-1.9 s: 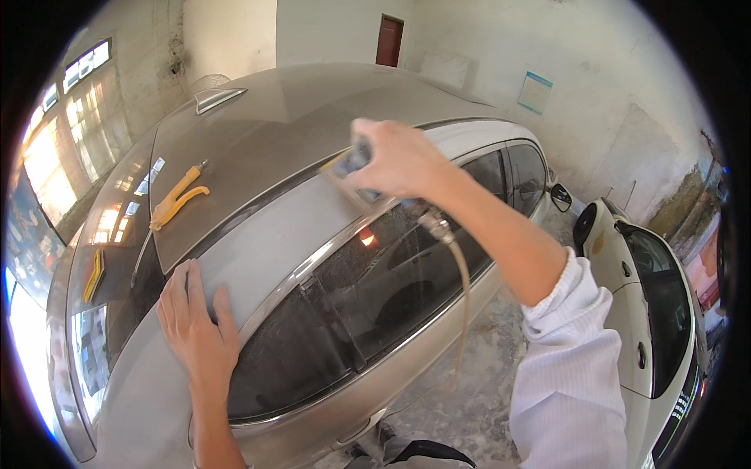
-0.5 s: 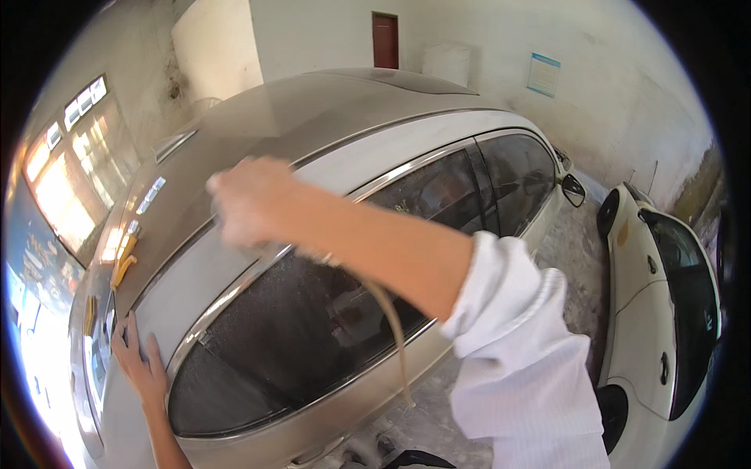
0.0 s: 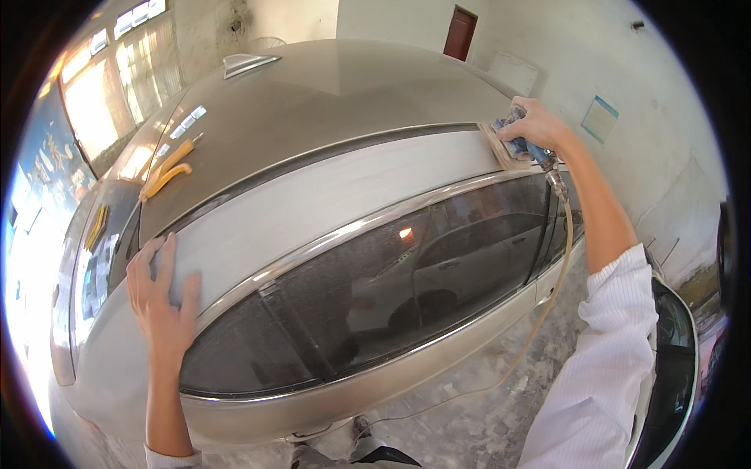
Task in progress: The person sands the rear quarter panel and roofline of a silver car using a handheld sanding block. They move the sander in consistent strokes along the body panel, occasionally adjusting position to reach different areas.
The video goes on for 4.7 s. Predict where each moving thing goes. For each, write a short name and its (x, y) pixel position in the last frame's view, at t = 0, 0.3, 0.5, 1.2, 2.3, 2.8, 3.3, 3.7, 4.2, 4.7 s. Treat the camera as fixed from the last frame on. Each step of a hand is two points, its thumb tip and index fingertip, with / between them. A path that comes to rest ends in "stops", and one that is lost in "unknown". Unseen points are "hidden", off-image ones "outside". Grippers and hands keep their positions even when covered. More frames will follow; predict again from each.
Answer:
blue pneumatic sander with air hose: (509, 141) (453, 138) (326, 149) (198, 191) (434, 117) (483, 121) (207, 176) (68, 276) (105, 235) (339, 121)
left hand: (189, 279)/(171, 237) (210, 282)/(186, 232) (184, 291)/(155, 236) (141, 314)/(110, 265) (134, 311)/(106, 269) (133, 316)/(107, 271) (133, 317)/(106, 266) (83, 326)/(74, 301) (80, 326)/(75, 308) (76, 325)/(73, 308)
right hand: (502, 136)/(510, 124) (437, 134)/(450, 114) (302, 155)/(338, 122) (178, 199)/(215, 160) (415, 114)/(438, 99) (470, 111)/(487, 103) (193, 184)/(229, 146) (72, 296)/(71, 274) (102, 251)/(112, 215) (313, 113)/(364, 94)

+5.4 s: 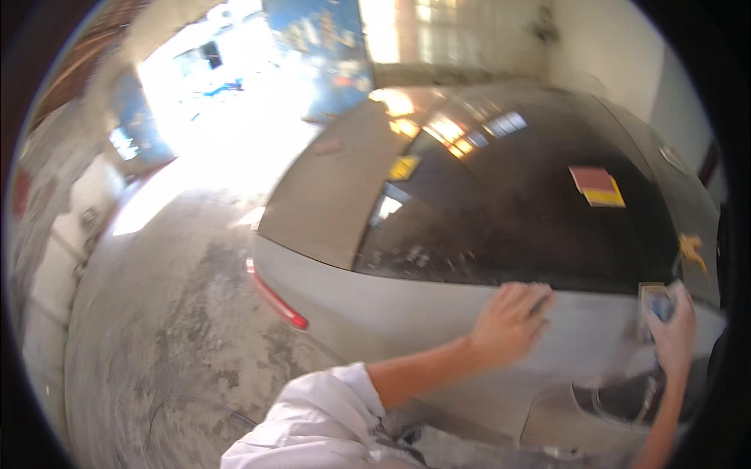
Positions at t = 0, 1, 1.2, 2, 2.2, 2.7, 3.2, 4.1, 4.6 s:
blue pneumatic sander with air hose: (657, 310) (649, 341) (612, 334) (598, 326) (488, 315) (607, 323) (679, 339) (688, 335) (659, 331)
left hand: (537, 324)/(541, 301) (428, 322)/(435, 307) (430, 322)/(436, 308) (426, 318)/(435, 306) (426, 318)/(435, 303) (458, 330)/(466, 304) (463, 332)/(471, 302) (449, 325)/(455, 295) (463, 335)/(470, 305)
right hand: (654, 312)/(667, 285) (641, 333)/(661, 331) (599, 338)/(626, 331) (589, 326)/(613, 316) (491, 335)/(513, 315) (606, 327)/(628, 317) (677, 331)/(690, 329) (686, 332)/(698, 329) (656, 330)/(673, 322)

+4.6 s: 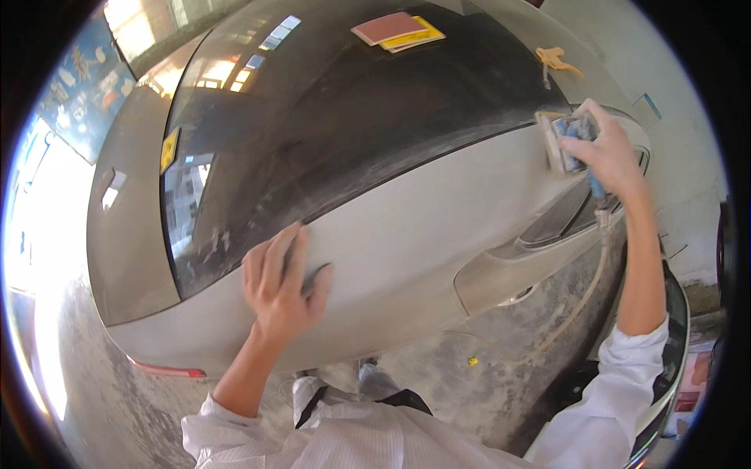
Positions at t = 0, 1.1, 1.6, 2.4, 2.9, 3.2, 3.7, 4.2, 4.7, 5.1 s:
blue pneumatic sander with air hose: (568, 140) (273, 290) (221, 317) (180, 338) (189, 335) (157, 349) (166, 334) (168, 329) (154, 332) (144, 330)
left hand: (320, 268)/(301, 233) (204, 334)/(189, 315) (173, 338)/(159, 326) (163, 327)/(154, 319) (162, 346)/(154, 325) (148, 349)/(144, 331) (148, 357)/(142, 333) (146, 359)/(141, 334) (145, 358)/(140, 333) (143, 353)/(136, 330)
right hand: (565, 140)/(580, 126) (268, 304)/(276, 269) (228, 337)/(215, 302) (194, 355)/(178, 327) (193, 347)/(186, 321) (161, 362)/(156, 334) (167, 339)/(165, 311) (164, 333)/(171, 307) (150, 335)/(156, 313) (142, 337)/(144, 313)

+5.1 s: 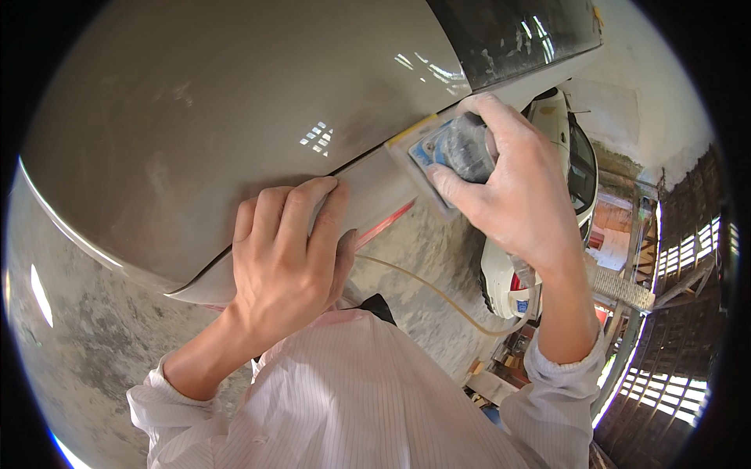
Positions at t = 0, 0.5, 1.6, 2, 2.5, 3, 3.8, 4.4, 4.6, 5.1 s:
blue pneumatic sander with air hose: (448, 155) (453, 159) (379, 217) (446, 159) (381, 179) (545, 75) (495, 103) (483, 95) (538, 83) (516, 84)
left hand: (338, 236)/(339, 193) (307, 251)/(299, 222) (234, 276)/(230, 266) (225, 274)/(220, 268) (262, 271)/(248, 231) (424, 149)/(441, 94) (407, 156)/(421, 111) (422, 156)/(433, 119) (424, 156)/(433, 119) (408, 160)/(413, 127)
right hand: (445, 168)/(467, 123) (438, 165)/(467, 134) (355, 231)/(383, 187) (426, 165)/(468, 143) (374, 211)/(406, 166) (541, 82)/(560, 74) (492, 118)/(509, 85) (495, 108)/(508, 79) (536, 88)/(546, 68) (512, 99)/(529, 73)

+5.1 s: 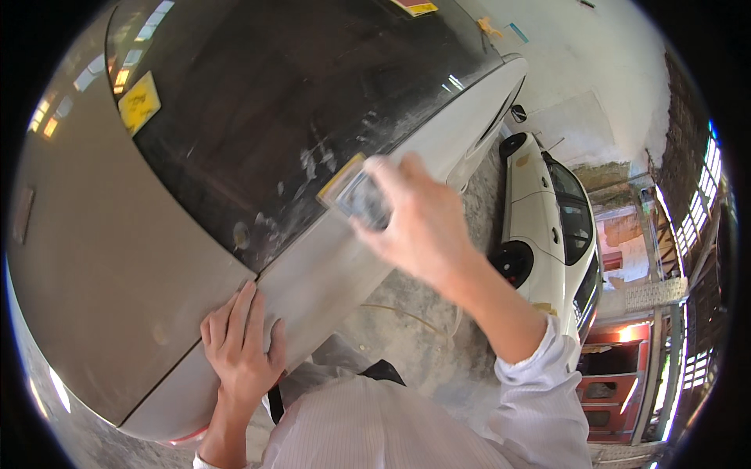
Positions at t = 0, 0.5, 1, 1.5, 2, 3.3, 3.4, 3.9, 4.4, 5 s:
blue pneumatic sander with air hose: (358, 197) (491, 90) (471, 105) (489, 103) (462, 136) (429, 180) (425, 189) (454, 150) (481, 106) (496, 89)
left hand: (272, 326)/(258, 297) (327, 273)/(305, 226) (394, 163)/(402, 126) (315, 247)/(301, 216) (291, 252)/(266, 231) (329, 206)/(317, 165) (350, 186)/(347, 139) (387, 158)/(395, 110) (422, 140)/(435, 97) (434, 114)/(444, 79)
right hand: (361, 218)/(371, 171) (489, 89)/(499, 76) (466, 117)/(481, 100) (479, 105)/(494, 90) (451, 144)/(466, 124) (422, 192)/(435, 170) (417, 199)/(429, 175) (446, 157)/(461, 142) (473, 114)/(487, 103) (492, 101)/(498, 90)

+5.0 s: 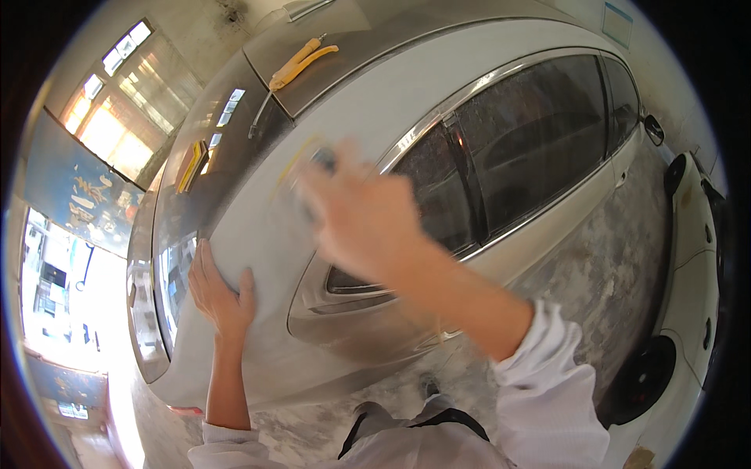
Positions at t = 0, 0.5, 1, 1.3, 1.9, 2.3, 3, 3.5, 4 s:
blue pneumatic sander with air hose: (312, 174) (406, 67) (470, 34) (554, 31) (560, 30) (584, 33) (581, 34) (612, 49) (593, 36)
left hand: (245, 269)/(203, 240) (239, 270)/(202, 244) (234, 269)/(197, 261) (312, 176)/(262, 154) (483, 74)/(465, 34) (492, 56)/(470, 27) (493, 53)/(470, 25) (559, 44)/(544, 21) (579, 50)/(566, 27)
right hand: (324, 202)/(316, 174) (391, 75)/(411, 46) (463, 37)/(477, 19) (547, 23)/(555, 16) (564, 33)/(558, 22) (580, 29)/(579, 20) (580, 36)/(583, 25) (611, 46)/(613, 41) (597, 42)/(596, 34)

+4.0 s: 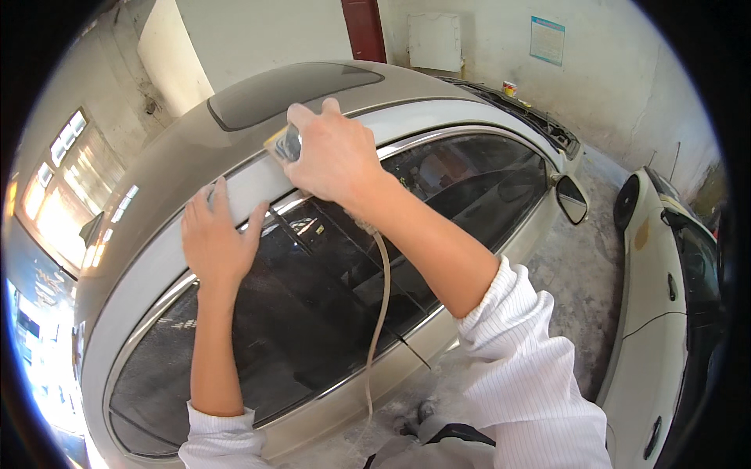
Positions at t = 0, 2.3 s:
blue pneumatic sander with air hose: (287, 147) (491, 108)
right hand: (299, 154)/(307, 128) (481, 103)/(489, 89)

